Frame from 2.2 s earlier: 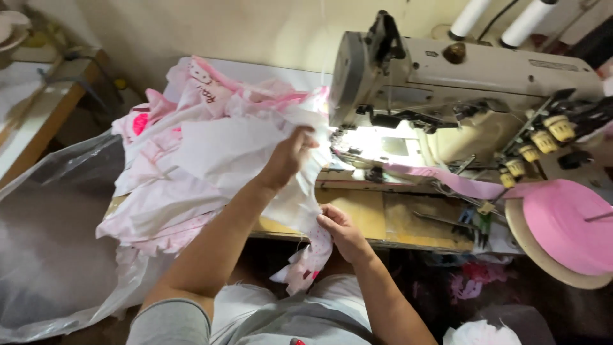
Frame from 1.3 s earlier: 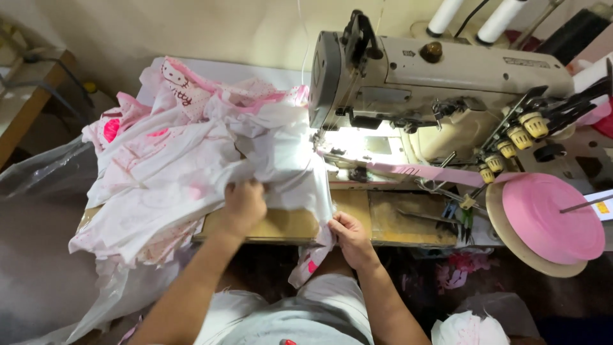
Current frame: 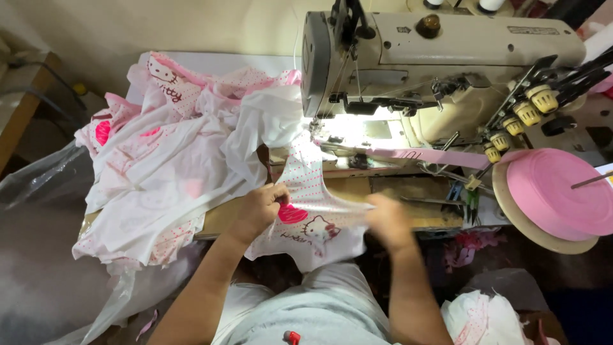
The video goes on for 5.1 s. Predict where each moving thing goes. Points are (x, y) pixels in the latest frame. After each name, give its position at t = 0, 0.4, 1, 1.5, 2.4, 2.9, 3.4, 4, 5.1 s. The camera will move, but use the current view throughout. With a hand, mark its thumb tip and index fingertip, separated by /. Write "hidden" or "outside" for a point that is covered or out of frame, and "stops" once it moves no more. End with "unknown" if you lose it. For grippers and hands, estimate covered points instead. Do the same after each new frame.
white and pink Hello Kitty underwear piece: (302, 177) (302, 171) (294, 143) (269, 112) (268, 180) (309, 207) (233, 192) (252, 156) (276, 167)
left hand: (274, 205)/(287, 205) (285, 232)/(294, 226) (289, 125)/(287, 114) (298, 136)/(305, 126) (298, 215)/(311, 209) (279, 285)/(281, 277) (195, 216)/(212, 215) (305, 176)/(315, 163) (298, 210)/(304, 207)
right hand: (368, 213)/(363, 205) (319, 180)/(323, 190) (323, 182)/(320, 189) (322, 175)/(321, 162) (297, 198)/(293, 189) (366, 210)/(359, 211) (262, 222)/(264, 211) (303, 192)/(304, 175) (338, 200)/(335, 201)

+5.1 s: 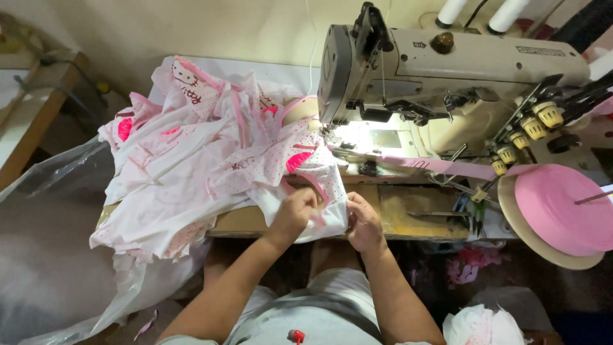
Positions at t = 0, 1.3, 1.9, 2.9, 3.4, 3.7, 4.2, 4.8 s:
white and pink Hello Kitty underwear piece: (287, 168) (311, 178) (305, 190) (289, 133) (270, 83) (270, 99) stops
white and pink Hello Kitty underwear piece: (168, 201) (168, 201) (168, 201) (168, 201) (168, 201) (168, 201) (212, 230) (213, 284)
left hand: (309, 209)/(315, 207) (298, 227)/(313, 199) (273, 223)/(287, 215) (273, 106)/(277, 106) (226, 74)/(247, 45) (234, 195)/(237, 184) (296, 272)/(304, 270) (100, 214)/(104, 196)
right hand: (347, 201)/(344, 203) (323, 199)/(322, 183) (338, 211)/(342, 196) (335, 173)/(330, 160) (329, 205)/(324, 200) (325, 207)/(319, 204) (262, 221)/(263, 192) (289, 254)/(273, 239)

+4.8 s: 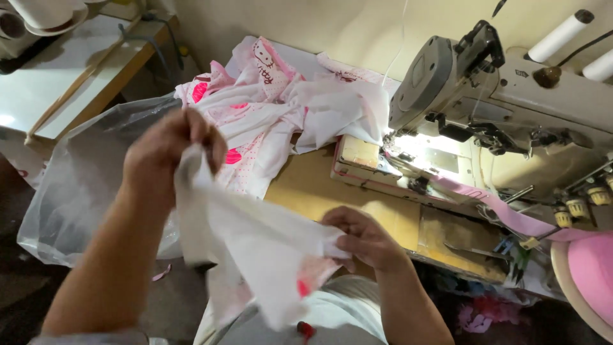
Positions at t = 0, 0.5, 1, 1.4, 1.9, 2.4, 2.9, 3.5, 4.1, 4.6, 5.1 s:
white and pink Hello Kitty underwear piece: (259, 249) (256, 185) (294, 179) (335, 197) (370, 190) (370, 159) (385, 157) (383, 161) (383, 169) (375, 165) (377, 176)
left hand: (195, 155)/(200, 140) (246, 158)/(235, 149) (291, 122)/(291, 108) (364, 166)/(377, 158) (378, 164)/(380, 153) (347, 156)/(345, 136) (355, 212)/(363, 207) (340, 222)/(348, 220) (328, 217)/(343, 215) (329, 222)/(343, 230) (341, 231)/(351, 220)
right hand: (337, 242)/(323, 223) (303, 222)/(302, 213) (323, 214)/(318, 200) (372, 214)/(370, 215) (385, 212)/(381, 214) (379, 204)/(377, 210) (375, 193)/(384, 183) (370, 200)/(371, 193) (398, 246)/(386, 238) (370, 218)/(370, 203) (428, 208)/(425, 203)

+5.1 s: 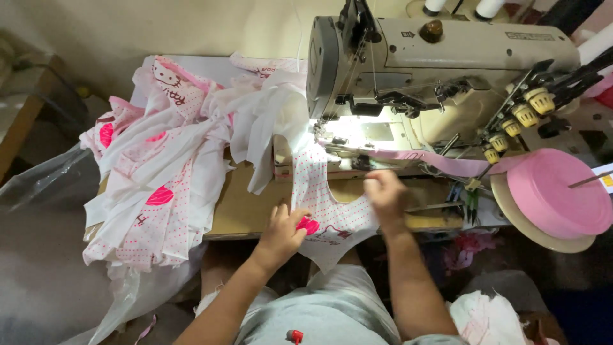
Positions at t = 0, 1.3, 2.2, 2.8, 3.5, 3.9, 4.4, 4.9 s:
white and pink Hello Kitty underwear piece: (308, 172) (276, 128) (277, 158) (310, 203) (232, 174) (259, 149) (267, 164) (291, 170)
left hand: (300, 231)/(308, 216) (312, 162)/(308, 149) (272, 196)/(273, 195) (286, 277)/(281, 268) (232, 179)/(222, 186) (298, 162)/(308, 153) (313, 164)/(315, 152) (308, 199)/(312, 181)
right hand: (374, 182)/(371, 179) (327, 180)/(328, 173) (327, 191)/(313, 183) (359, 212)/(368, 214) (255, 229)/(262, 217) (314, 204)/(314, 204) (352, 208)/(354, 207) (341, 209)/(339, 211)

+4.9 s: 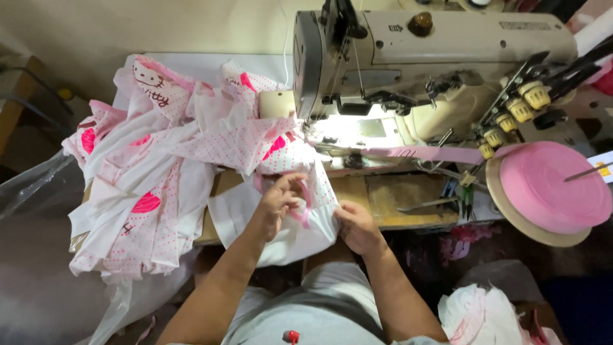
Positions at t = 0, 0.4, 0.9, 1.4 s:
left hand: (300, 202)/(305, 183) (288, 150)/(285, 129) (291, 227)/(292, 214) (249, 205)/(259, 203)
right hand: (336, 210)/(334, 212) (325, 217)/(325, 224) (315, 195)/(315, 190) (325, 191)/(326, 178)

